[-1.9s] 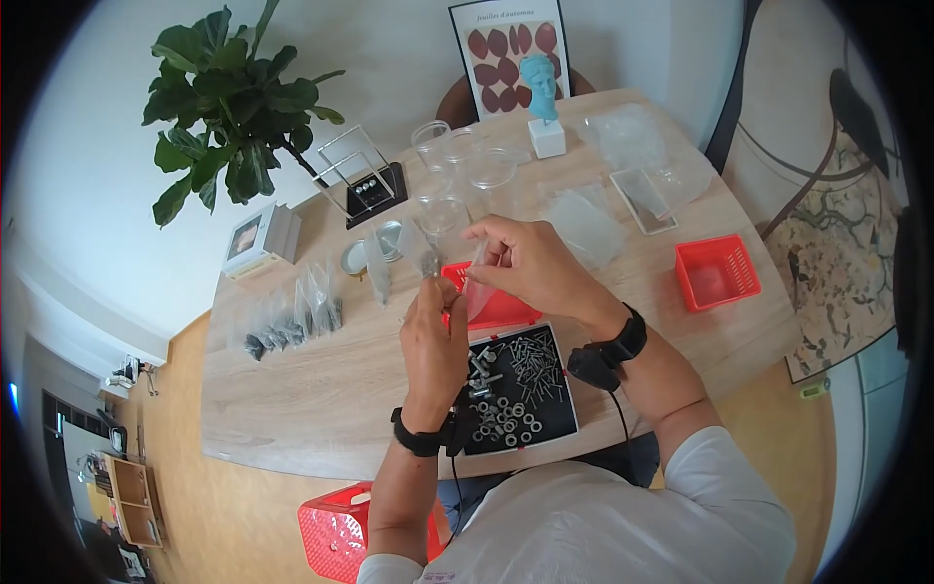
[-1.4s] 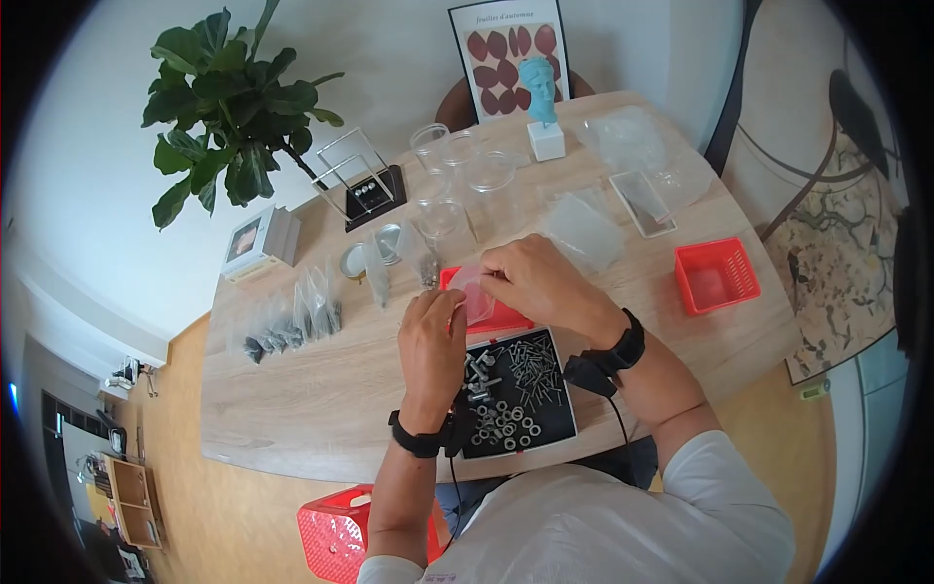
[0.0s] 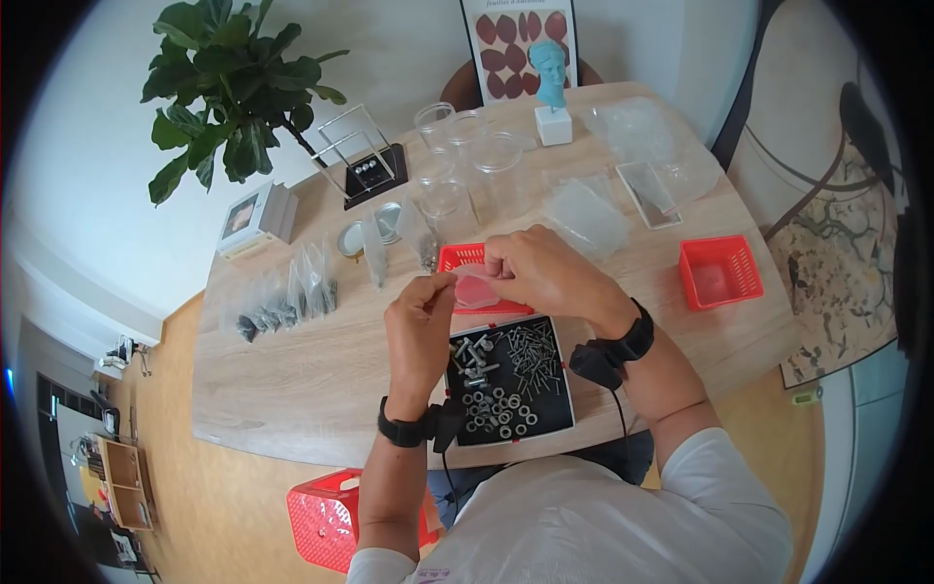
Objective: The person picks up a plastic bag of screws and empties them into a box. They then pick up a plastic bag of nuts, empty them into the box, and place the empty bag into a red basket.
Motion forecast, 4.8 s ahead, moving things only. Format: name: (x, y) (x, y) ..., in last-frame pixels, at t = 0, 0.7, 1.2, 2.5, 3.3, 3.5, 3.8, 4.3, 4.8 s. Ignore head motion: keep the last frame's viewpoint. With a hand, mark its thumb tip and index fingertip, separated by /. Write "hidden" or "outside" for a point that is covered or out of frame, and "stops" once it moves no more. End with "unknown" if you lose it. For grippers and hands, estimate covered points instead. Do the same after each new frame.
small clear zip bag: (474, 288) (456, 272) (453, 271) (458, 274) (474, 279) (483, 287) (478, 292) (502, 295) (486, 292)
wide red plastic basket: (486, 279) (486, 279) (486, 279) (486, 279) (486, 279) (486, 279) (486, 279) (490, 285) (465, 289)
left hand: (448, 291)/(453, 279) (426, 289)/(419, 284) (425, 287)/(415, 286) (442, 283)/(448, 270) (455, 293)/(460, 274) (464, 296)/(474, 278) (437, 297)/(450, 279) (443, 328)/(449, 307) (474, 314)/(464, 303)
right hand: (492, 280)/(502, 270) (472, 239)/(466, 246) (474, 240)/(468, 246) (467, 270)/(481, 272) (499, 284)/(503, 286) (506, 293)/(514, 297) (509, 293)/(512, 299) (516, 247)/(522, 242) (503, 283)/(514, 275)

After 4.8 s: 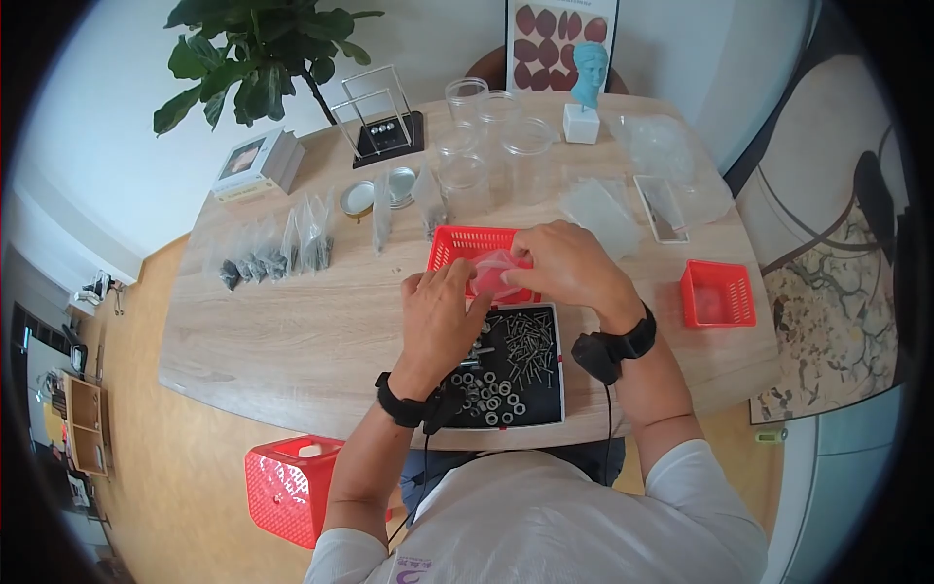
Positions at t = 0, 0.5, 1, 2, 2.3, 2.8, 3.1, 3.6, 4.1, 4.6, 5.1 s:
small clear zip bag: (495, 273) (483, 253) (483, 253) (488, 234) (487, 239) (487, 252) (469, 245) (478, 253) (480, 262) (480, 267) (482, 276)
left hand: (481, 292)/(472, 279) (499, 296)/(500, 279) (489, 274)/(488, 261) (459, 267)/(455, 211) (456, 279)/(449, 218) (449, 255)/(438, 237) (444, 243)/(435, 242) (463, 265)/(472, 241) (474, 287)/(470, 283) (471, 287)/(471, 278) (472, 304)/(469, 296)
right hand: (516, 266)/(528, 260) (508, 252)/(521, 253) (492, 235)/(504, 233) (525, 180)/(530, 200) (522, 182)/(531, 198) (508, 194)/(520, 208) (475, 260)/(501, 254) (494, 253)/(509, 251) (487, 257)/(499, 255) (490, 263)/(501, 258) (491, 270)/(502, 261)

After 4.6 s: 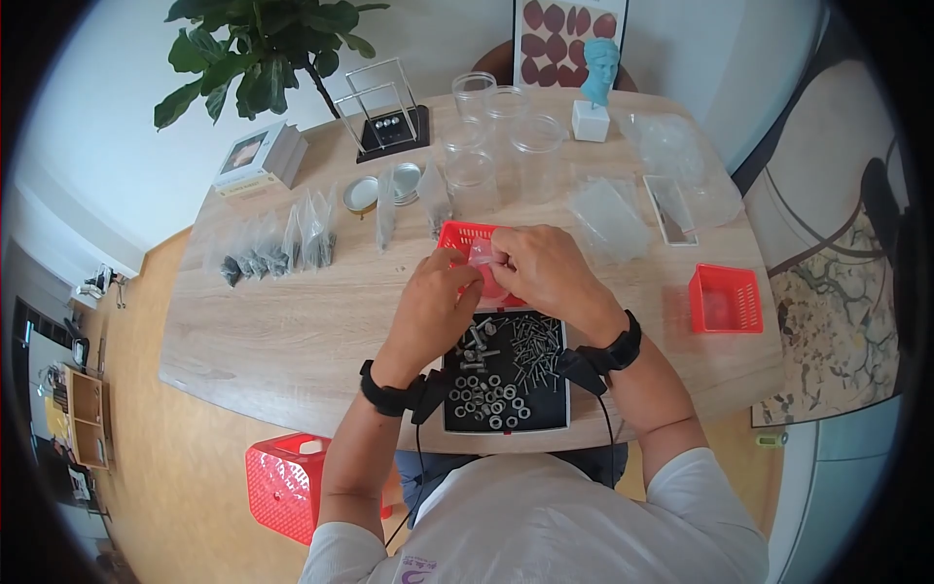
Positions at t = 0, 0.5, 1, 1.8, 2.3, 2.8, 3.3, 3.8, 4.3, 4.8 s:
small clear zip bag: (486, 267) (489, 276) (492, 278) (500, 277) (505, 272) (505, 272) (505, 272) (503, 275) (507, 283) (499, 279)
silver hex bolt: hidden hidden hidden hidden hidden (500, 342) (522, 311) (521, 301) (513, 281) hidden
left hand: (478, 288)/(478, 279) (478, 306)/(475, 298) (474, 305)/(476, 295) (457, 313)/(462, 300) (464, 341)/(476, 325) (466, 348)/(469, 339) (489, 294)/(493, 281) (478, 290)/(479, 283) (482, 281)/(489, 267) (481, 288)/(492, 269)
right hand: (497, 264)/(509, 260) (499, 272)/(510, 263) (495, 271)/(506, 258) (524, 276)/(528, 269) (503, 357)/(508, 352) (514, 343)/(524, 332) (535, 311)/(550, 303) (536, 301)/(550, 294) (525, 284)/(540, 278) (509, 277)/(518, 257)

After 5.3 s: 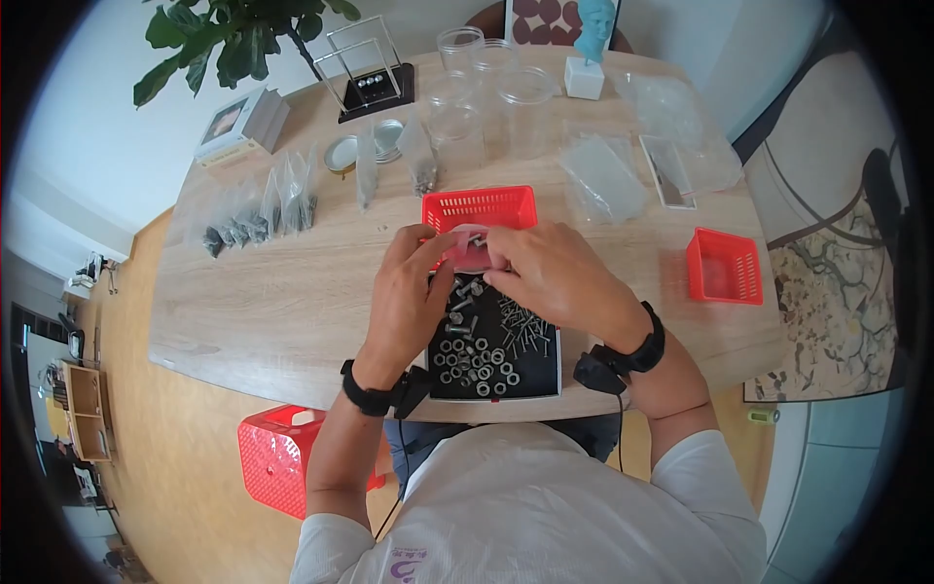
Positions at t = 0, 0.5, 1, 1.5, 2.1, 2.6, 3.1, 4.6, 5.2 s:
small clear zip bag: (471, 248) (463, 243) (463, 243) (449, 226) (464, 235) (463, 253) (463, 257) (463, 251) (470, 260)
left hand: (448, 261)/(453, 242) (452, 327)/(461, 314) (456, 324)/(462, 313) (422, 260)/(424, 248) (444, 232)/(448, 222) (444, 276)/(448, 258) (446, 340)/(457, 330) (446, 259)/(431, 250) (457, 320)/(462, 304)
right hand: (499, 275)/(508, 263) (477, 298)/(483, 294) (484, 247)/(485, 234) (479, 254)/(468, 230) (490, 245)/(496, 245) (490, 264)/(497, 261) (484, 323)/(479, 319) (481, 241)/(496, 236) (492, 253)/(502, 240)

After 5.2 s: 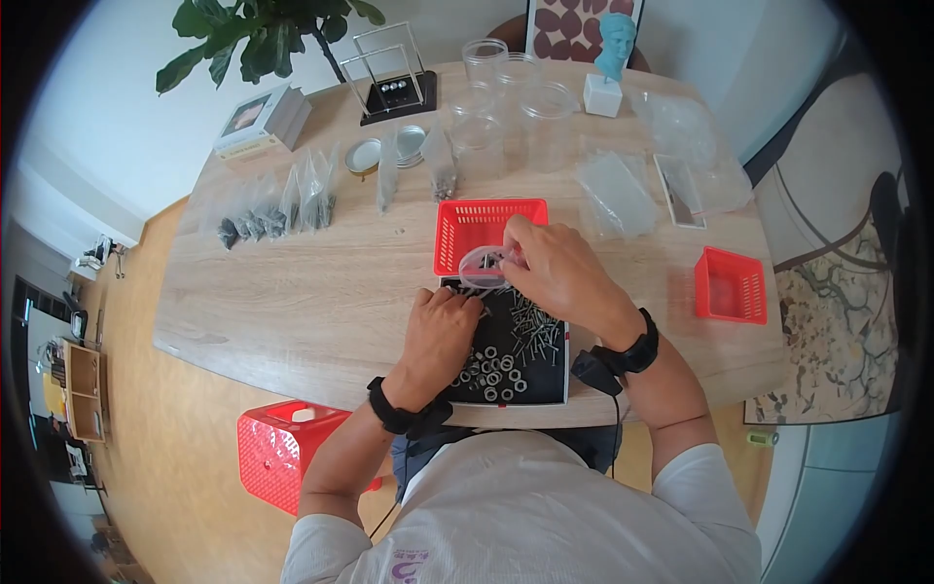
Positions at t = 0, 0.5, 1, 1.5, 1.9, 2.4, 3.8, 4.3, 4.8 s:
small clear zip bag: (486, 267) (486, 264) (482, 249) (476, 259) stops
left hand: (469, 325)/(475, 310) (469, 306)/(475, 294) (464, 263)/(467, 254) (463, 317)/(470, 311) (467, 318)/(471, 312) (474, 314)/(477, 310) (464, 317)/(477, 302) (463, 328)/(479, 318) (470, 273)/(458, 254)
right hand: (508, 261)/(519, 249) (512, 258)/(521, 246) (508, 240)/(516, 230) (500, 324)/(499, 317) (497, 311)/(501, 309) (490, 264)/(500, 253) (498, 247)/(509, 243) (498, 247)/(509, 244) (503, 237)/(512, 238)

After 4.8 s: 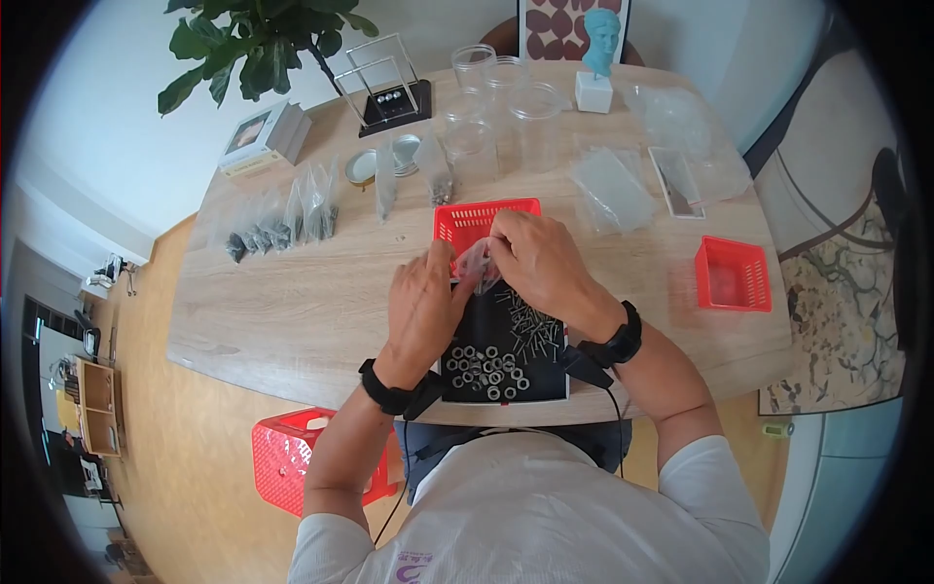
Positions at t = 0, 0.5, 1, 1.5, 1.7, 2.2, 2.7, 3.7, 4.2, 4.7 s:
small clear zip bag: (476, 264) (477, 264) (479, 264) (479, 264) (479, 264) (480, 264) (484, 261) (477, 248) (481, 242) (487, 236)
left hand: (466, 275)/(453, 257) (435, 276)/(434, 266) (456, 349)/(462, 335) (454, 362)/(458, 357) (451, 364)/(459, 356) (457, 366)/(462, 355) (480, 296)/(482, 279) (464, 231)/(455, 235) (459, 220)/(448, 220) (455, 214)/(446, 198)
right hand: (496, 238)/(505, 238) (492, 233)/(506, 231) (468, 323)/(460, 304) (467, 325)/(462, 314) (469, 325)/(466, 318) (486, 256)/(489, 239) (503, 248)/(510, 245) (502, 225)/(508, 221) (503, 220)/(505, 217) (509, 203)/(510, 198)

